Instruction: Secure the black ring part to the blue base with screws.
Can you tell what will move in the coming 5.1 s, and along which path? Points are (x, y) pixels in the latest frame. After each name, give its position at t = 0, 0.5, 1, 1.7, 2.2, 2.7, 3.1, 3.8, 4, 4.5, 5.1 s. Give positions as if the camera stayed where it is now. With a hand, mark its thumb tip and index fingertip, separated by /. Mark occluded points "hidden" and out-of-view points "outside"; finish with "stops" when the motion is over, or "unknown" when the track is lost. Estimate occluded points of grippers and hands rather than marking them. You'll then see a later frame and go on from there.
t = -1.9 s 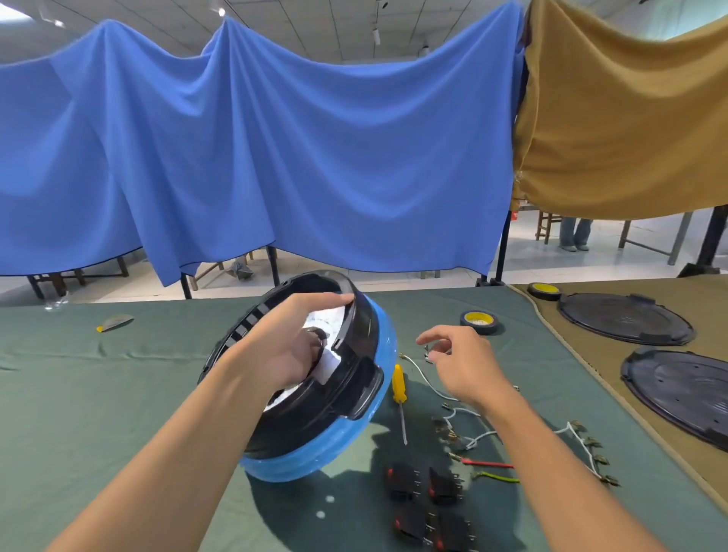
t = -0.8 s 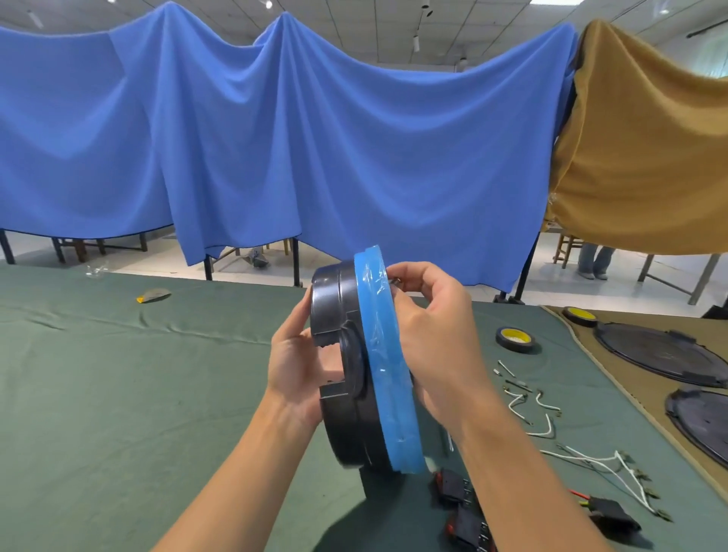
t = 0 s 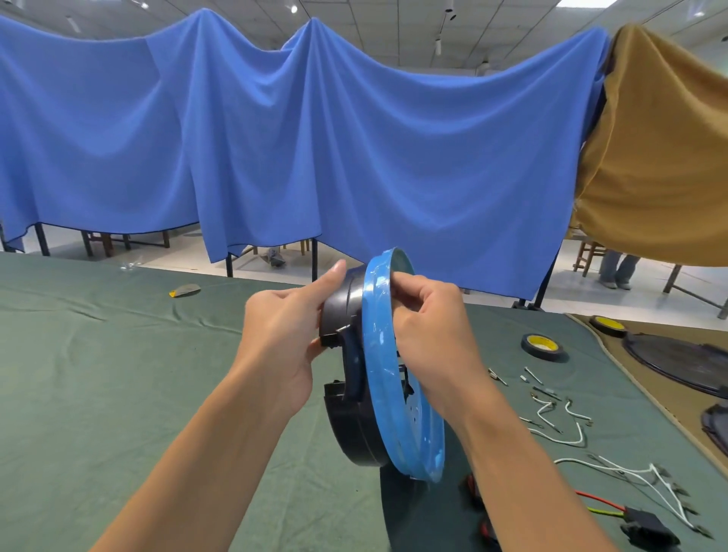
blue round base with black ring: (384, 364) (385, 363) (385, 363) (381, 368) (382, 386) (388, 391) (384, 395) (388, 397) (391, 396) (393, 395) (393, 389)
small metal screw: hidden hidden (374, 276) hidden hidden hidden hidden hidden (320, 366) (320, 367) (313, 372)
left hand: (352, 268)/(349, 293) (398, 284)/(366, 301) (369, 291)/(361, 304) (348, 282)/(342, 299) (333, 316)/(339, 336) (313, 342)/(334, 384) (312, 349)/(333, 404) (311, 347)/(336, 400) (311, 346)/(333, 399) (311, 347)/(332, 399) (320, 349)/(330, 397)
right hand: (383, 299)/(355, 288) (377, 293)/(356, 277) (383, 279)/(376, 270) (359, 273)/(337, 276) (336, 304)/(322, 302) (323, 344)/(313, 346) (319, 357)/(316, 360) (320, 359)/(309, 357) (321, 356)/(310, 357) (315, 356)/(324, 363) (378, 341)/(382, 348)

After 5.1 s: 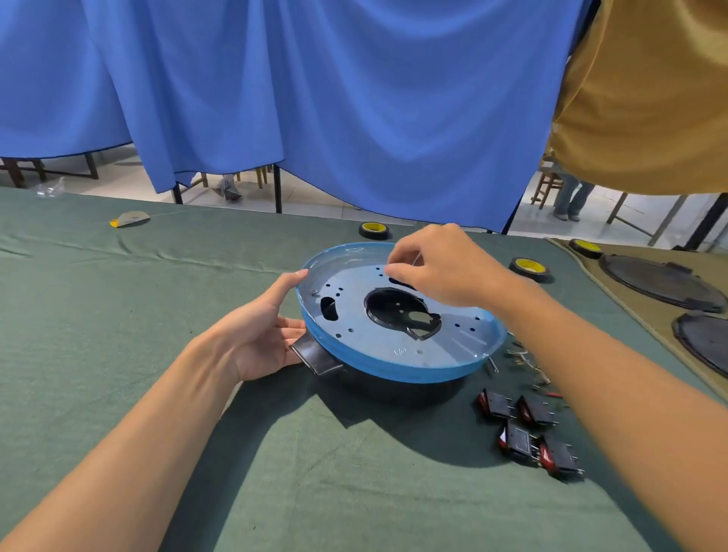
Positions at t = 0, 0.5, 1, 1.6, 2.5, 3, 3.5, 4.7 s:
blue round base with black ring: (398, 316) (404, 318) (398, 317) (400, 315) (397, 331) (394, 336) (394, 337) (402, 361)
yellow-handled screwdriver: hidden (490, 353) (474, 347) (508, 305) (380, 265) (326, 250) (328, 253) (311, 282)
left hand: (317, 276)/(327, 328) (317, 280)/(321, 326) (302, 279)/(314, 323) (300, 281)/(320, 325) (308, 297)/(323, 341) (306, 295)/(324, 341) (306, 296)/(324, 343) (304, 319)/(294, 378)
right hand: (384, 265)/(387, 274) (511, 342)/(505, 347) (477, 309)/(472, 307) (505, 288)/(503, 286) (393, 240)/(412, 212) (329, 229)/(339, 188) (332, 233)/(338, 191) (303, 258)/(293, 208)

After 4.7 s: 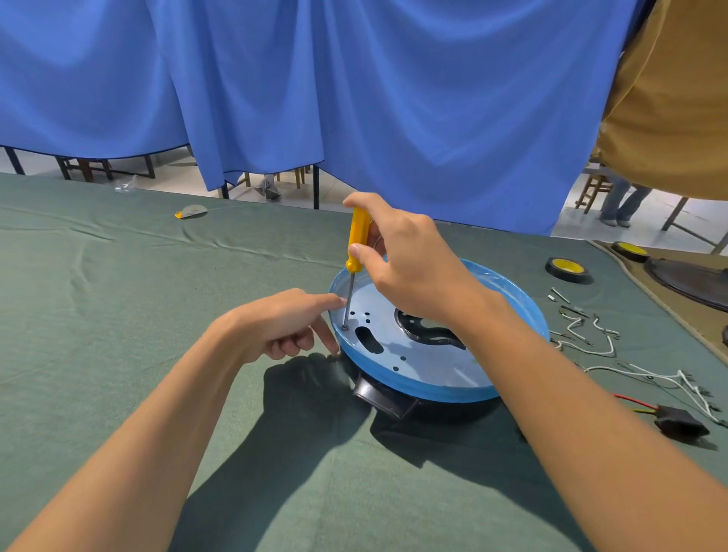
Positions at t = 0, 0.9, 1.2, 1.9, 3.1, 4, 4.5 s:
left hand: (344, 301)/(333, 352) (359, 285)/(363, 276) (363, 285)/(366, 269) (354, 277)/(362, 273) (351, 277)/(363, 270) (351, 277)/(361, 276) (350, 275)/(364, 277)
right hand: (347, 243)/(341, 199) (339, 221)/(331, 189) (337, 220)/(344, 206) (342, 222)/(339, 195) (328, 227)/(343, 198) (331, 229)/(337, 200) (337, 233)/(336, 190)

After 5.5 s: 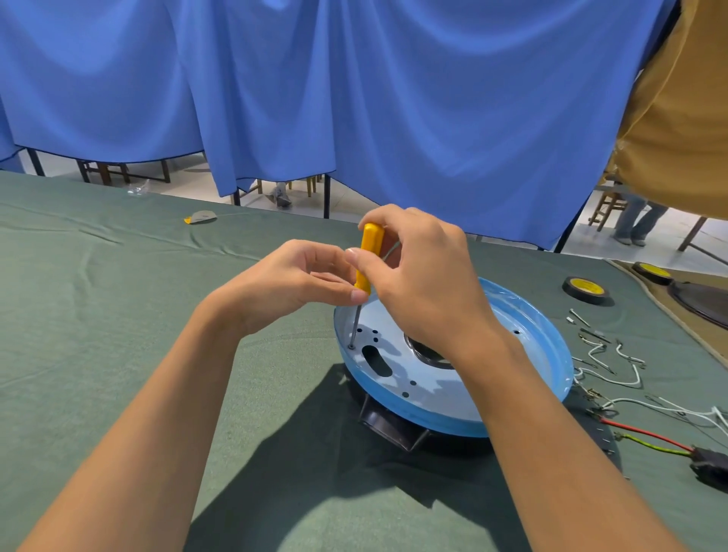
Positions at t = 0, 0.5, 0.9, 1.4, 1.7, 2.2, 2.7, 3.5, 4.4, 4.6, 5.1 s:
left hand: (363, 303)/(361, 288) (362, 298)/(364, 287) (362, 291)/(369, 281) (366, 295)/(373, 285) (364, 288)/(370, 283) (371, 297)/(374, 289) (372, 299)/(366, 288) (379, 307)/(375, 292) (372, 332)/(368, 326) (371, 332)/(375, 325) (370, 334)/(371, 332)
right hand: (344, 245)/(355, 222) (351, 241)/(350, 207) (356, 243)/(352, 208) (358, 242)/(359, 216) (364, 240)/(357, 205) (354, 242)/(358, 219) (355, 235)/(361, 225) (353, 244)/(361, 223) (335, 259)/(364, 247) (343, 262)/(365, 257) (342, 267)/(371, 253)

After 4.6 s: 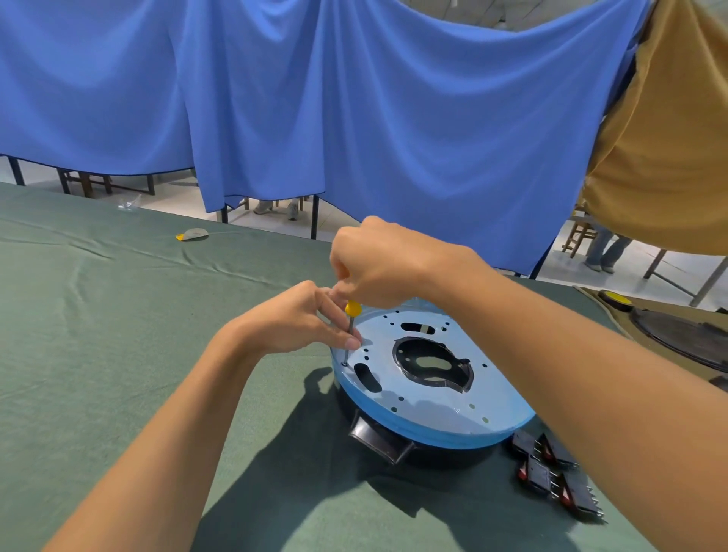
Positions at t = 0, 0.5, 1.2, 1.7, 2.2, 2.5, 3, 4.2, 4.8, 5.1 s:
right hand: (338, 285)/(358, 282) (336, 290)/(364, 279) (338, 295)/(354, 288) (339, 287)/(363, 281) (332, 271)/(363, 274) (342, 292)/(353, 280) (336, 279)/(359, 272) (342, 277)/(357, 275) (327, 295)/(348, 282) (331, 274)/(355, 275)

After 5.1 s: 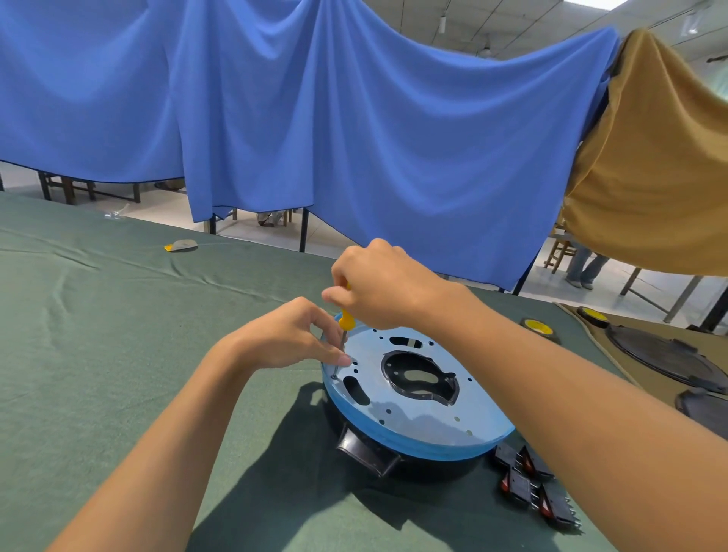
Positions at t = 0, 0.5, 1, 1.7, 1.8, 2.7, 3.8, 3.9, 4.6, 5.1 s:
right hand: (323, 289)/(346, 290) (327, 296)/(352, 289) (337, 300)/(338, 285) (323, 298)/(346, 294) (331, 306)/(335, 292) (331, 294)/(352, 299) (329, 315)/(347, 313) (340, 319)/(348, 313) (335, 314)/(365, 320) (336, 294)/(367, 300)

